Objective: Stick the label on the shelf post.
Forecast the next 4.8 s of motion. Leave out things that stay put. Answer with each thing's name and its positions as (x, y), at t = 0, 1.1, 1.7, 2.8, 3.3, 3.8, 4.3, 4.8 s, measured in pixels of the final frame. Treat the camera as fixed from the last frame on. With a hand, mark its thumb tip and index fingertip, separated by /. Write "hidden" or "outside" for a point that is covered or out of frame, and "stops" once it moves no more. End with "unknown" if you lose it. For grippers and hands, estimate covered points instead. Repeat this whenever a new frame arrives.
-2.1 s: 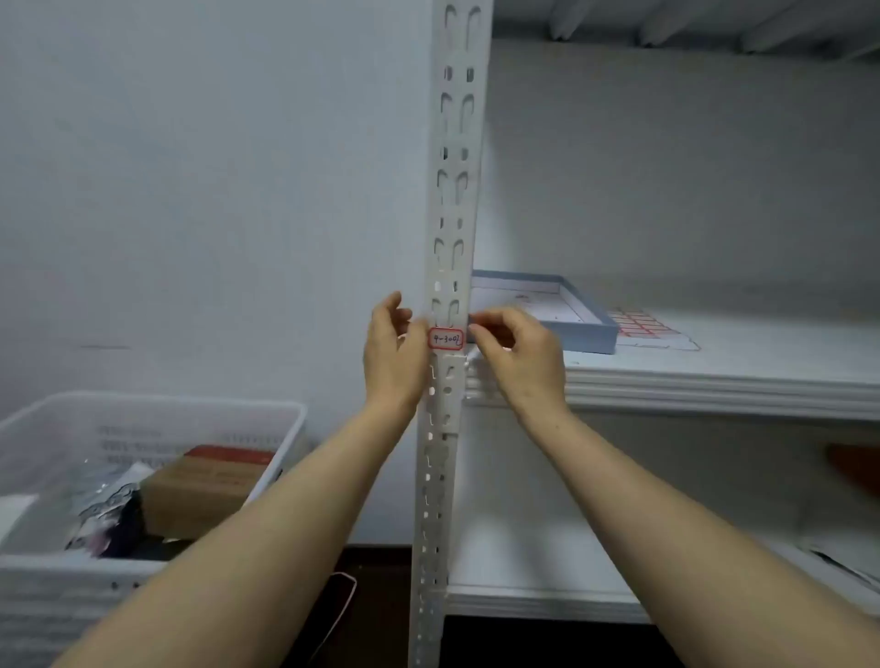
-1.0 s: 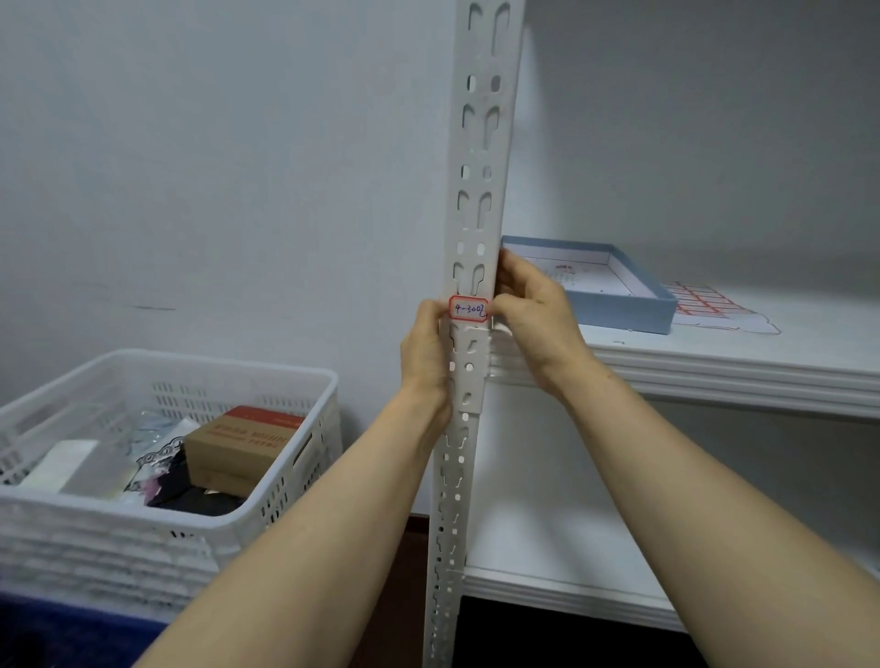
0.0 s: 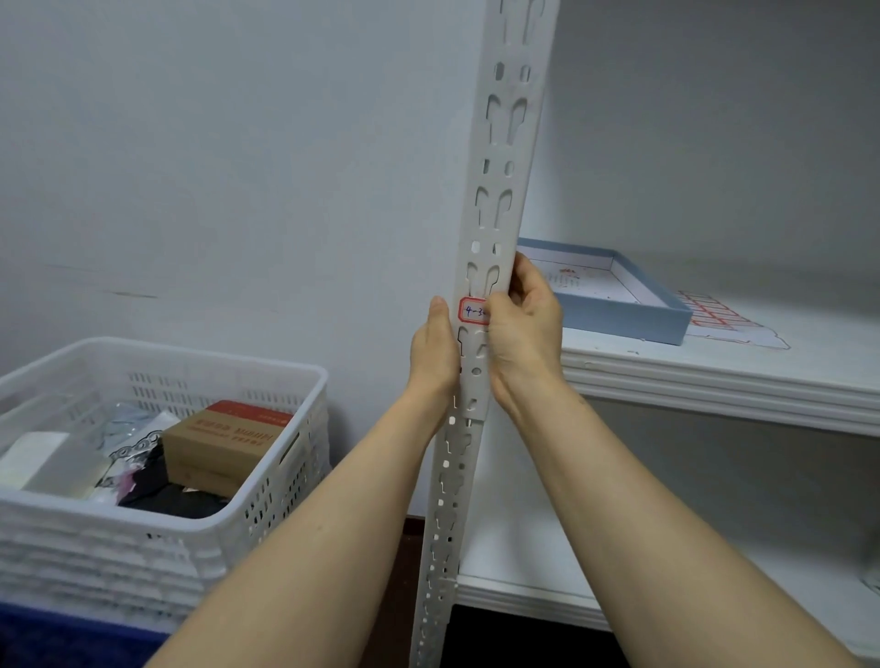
left hand: (434, 298)/(480, 308) (430, 298)/(483, 324) (430, 299)/(485, 323) (431, 301)/(488, 333) (441, 307)/(473, 320) (439, 317)/(452, 317) (439, 309)/(460, 305) (437, 306)/(465, 328)
right hand: (486, 300)/(486, 254) (452, 305)/(491, 260) (445, 306)/(489, 260) (449, 304)/(494, 259) (455, 299)/(495, 258) stops

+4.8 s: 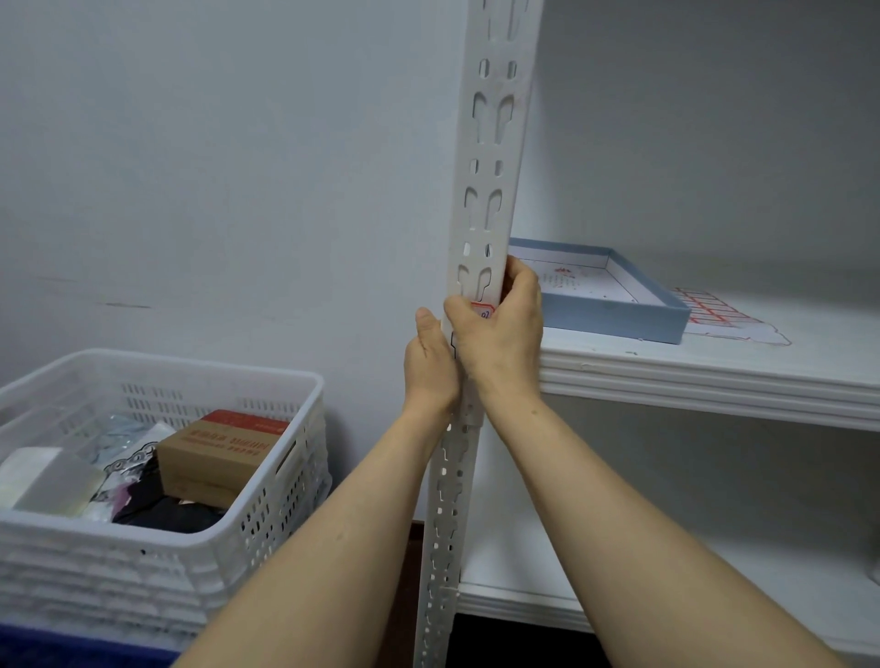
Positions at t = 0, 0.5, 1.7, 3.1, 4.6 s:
right hand: (451, 301)/(488, 259) (453, 298)/(490, 258) (452, 308)/(479, 264) (456, 303)/(487, 263) (463, 300)/(466, 296)

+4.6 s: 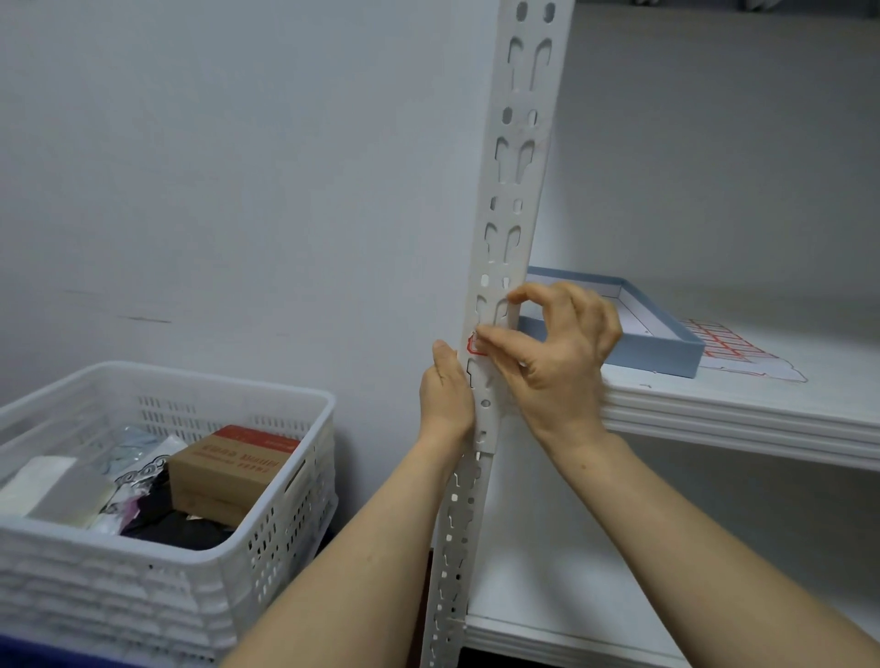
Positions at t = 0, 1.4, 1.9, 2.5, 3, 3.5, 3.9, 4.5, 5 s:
left hand: (439, 338)/(490, 357) (437, 343)/(486, 367) (439, 343)/(487, 367) (446, 345)/(482, 371) (449, 347)/(483, 377) (447, 346)/(480, 373) (443, 343)/(484, 368) (441, 345)/(473, 377) (441, 341)/(488, 364)
right hand: (479, 329)/(483, 325) (464, 328)/(489, 293) (465, 333)/(488, 298) (463, 343)/(495, 298) (460, 346)/(496, 297) (462, 346)/(493, 295) (466, 338)/(496, 298) (469, 330)/(499, 292) (486, 346)/(522, 288)

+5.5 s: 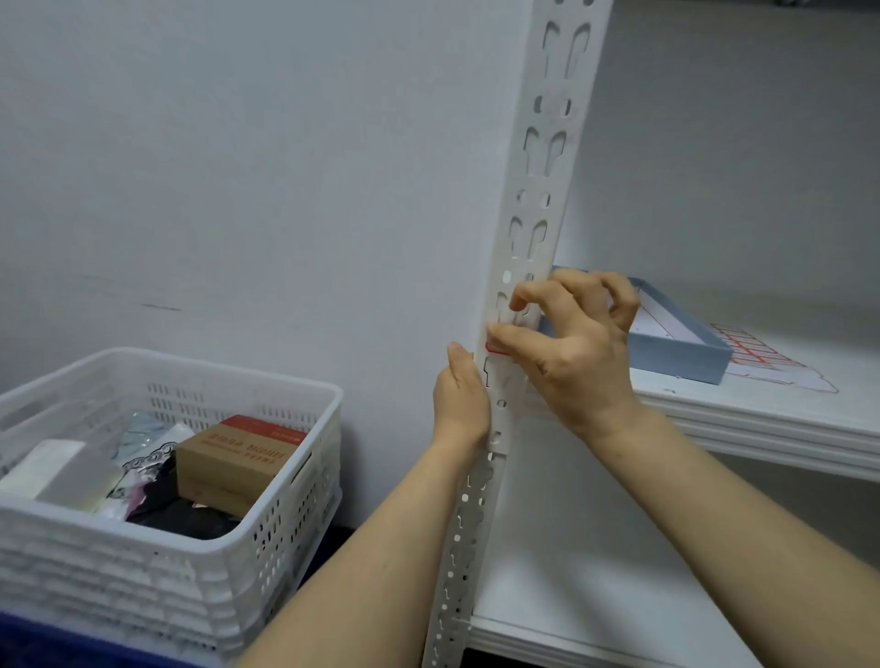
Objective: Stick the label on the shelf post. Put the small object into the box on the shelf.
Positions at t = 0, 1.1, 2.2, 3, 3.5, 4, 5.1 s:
small torn label scrap: hidden hidden (532, 342) (677, 313) (768, 312) (751, 313) (772, 312)
left hand: (454, 340)/(492, 364) (453, 342)/(478, 379) (453, 342)/(488, 372) (667, 347)/(680, 338) (759, 314)/(765, 298) (730, 313)/(755, 335) (772, 317)/(780, 304)
right hand: (505, 311)/(509, 320) (509, 310)/(504, 313) (537, 340)/(547, 345) (705, 308)/(680, 304) (779, 310)/(745, 309) (781, 311)/(769, 300) (776, 310)/(756, 314)

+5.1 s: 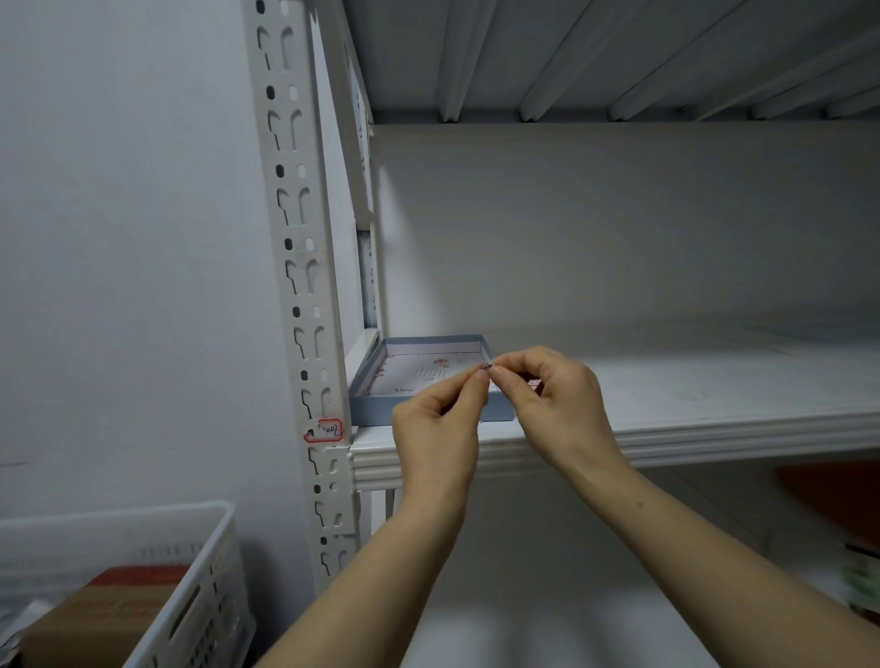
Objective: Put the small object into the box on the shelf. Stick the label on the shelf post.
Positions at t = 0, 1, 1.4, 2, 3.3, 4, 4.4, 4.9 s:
left hand: (485, 371)/(488, 361) (448, 339)/(471, 349) (435, 339)/(460, 351) (436, 337)/(454, 355) (283, 421)/(334, 429) (280, 427)/(331, 421) stops
right hand: (493, 364)/(485, 369) (466, 342)/(473, 327) (467, 334)/(471, 347) (470, 348)/(462, 360) (328, 434)/(329, 424) (323, 397)/(329, 417) (313, 402)/(319, 408) (336, 396)/(335, 401)

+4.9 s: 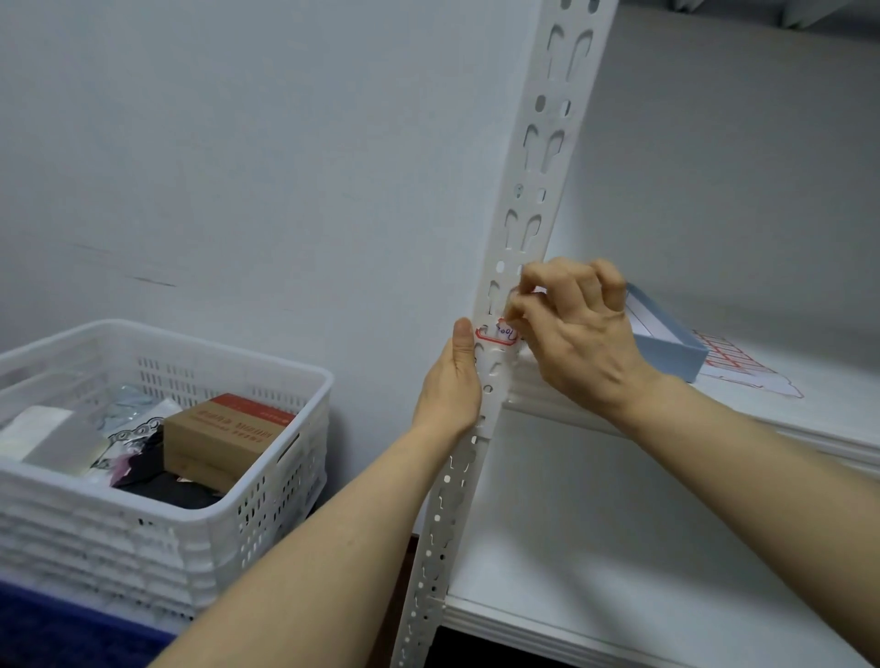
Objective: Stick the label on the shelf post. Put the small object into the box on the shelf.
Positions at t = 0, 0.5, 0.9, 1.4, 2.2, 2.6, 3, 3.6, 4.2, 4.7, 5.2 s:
small torn label scrap: hidden hidden (513, 322) (590, 311) (717, 284) (694, 288) (704, 286) (689, 285) hidden hidden hidden
left hand: (461, 316)/(478, 320) (460, 318)/(478, 324) (461, 315)/(479, 322) (465, 338)/(451, 331) (715, 276)/(710, 271) (690, 275)/(679, 270) (696, 282)/(713, 289) (680, 270)/(689, 296) (703, 273)/(730, 299) (651, 261)/(677, 283) (639, 266)/(659, 283)
right hand: (526, 297)/(524, 303) (517, 292)/(518, 317) (529, 296)/(530, 302) (608, 295)/(586, 312) (721, 280)/(704, 289) (738, 273)/(684, 298) (737, 268)/(696, 292) (685, 303)/(687, 277) (729, 271)/(719, 299) (662, 297)/(661, 302) (665, 288)/(659, 274)

